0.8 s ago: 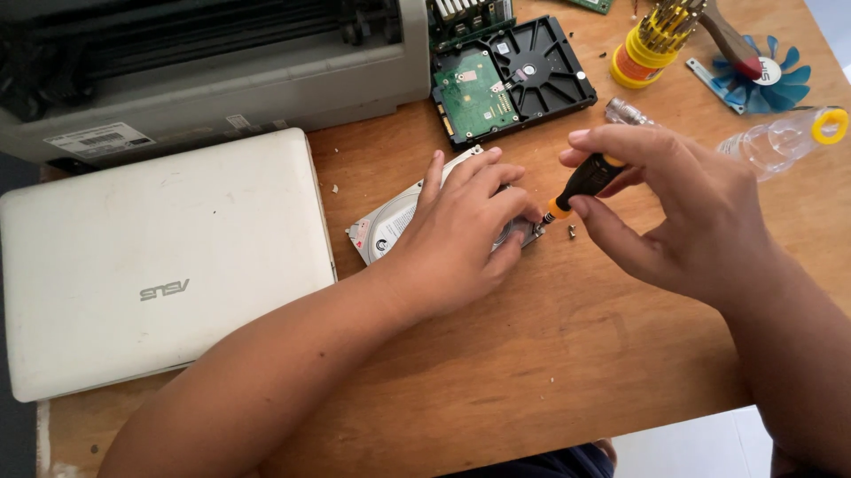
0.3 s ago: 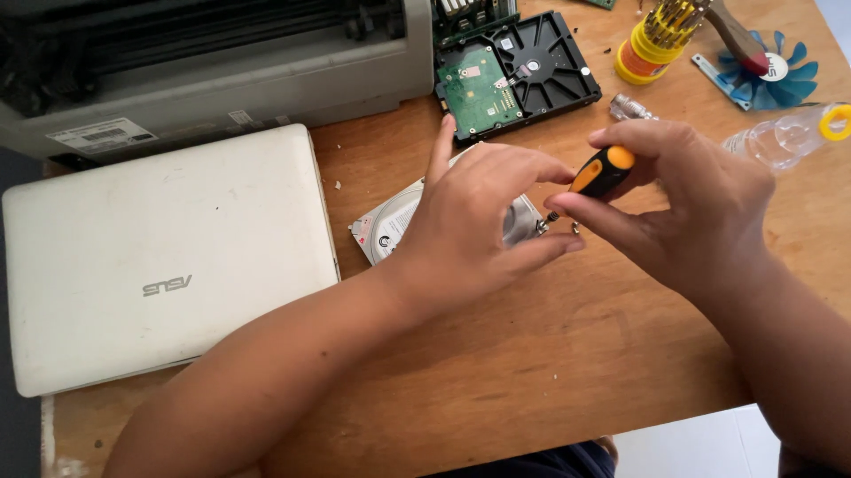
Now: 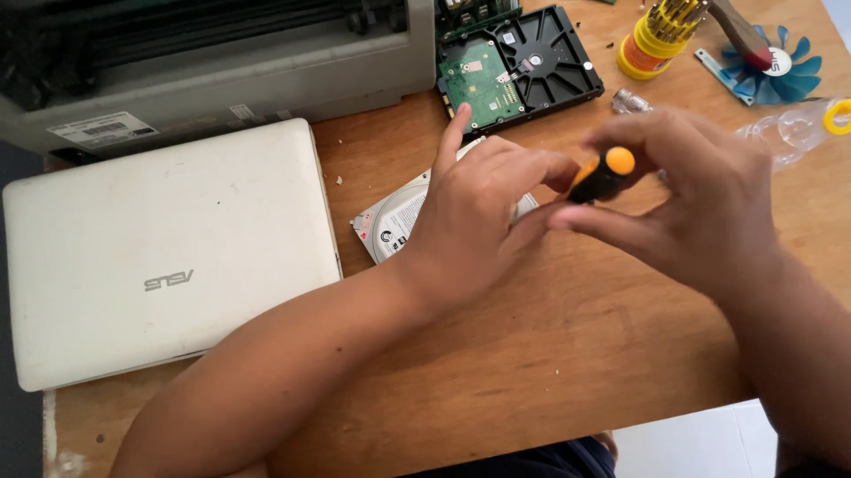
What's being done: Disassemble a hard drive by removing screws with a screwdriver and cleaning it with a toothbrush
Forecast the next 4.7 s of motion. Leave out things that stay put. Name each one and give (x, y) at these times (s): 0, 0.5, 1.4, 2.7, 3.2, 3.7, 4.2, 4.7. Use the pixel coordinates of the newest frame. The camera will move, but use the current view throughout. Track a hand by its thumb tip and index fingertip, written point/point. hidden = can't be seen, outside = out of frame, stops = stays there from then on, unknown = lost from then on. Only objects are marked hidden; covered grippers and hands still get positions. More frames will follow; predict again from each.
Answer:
black and orange screwdriver: (596, 179) (594, 177) (598, 203) (593, 190) (597, 190) (597, 200) (597, 189) (598, 182)
left hand: (574, 208)/(574, 174) (575, 208)/(580, 198) (577, 225)/(568, 202) (569, 218)/(581, 189) (573, 224)/(582, 188) (564, 222)/(579, 201) (582, 217)/(588, 194) (578, 215)/(577, 194)
right hand: (556, 220)/(598, 142) (591, 191)/(605, 139) (566, 219)/(593, 164) (615, 196)/(603, 149) (596, 210)/(605, 159) (604, 221)/(592, 179) (577, 201)/(614, 173) (565, 193)/(623, 166)

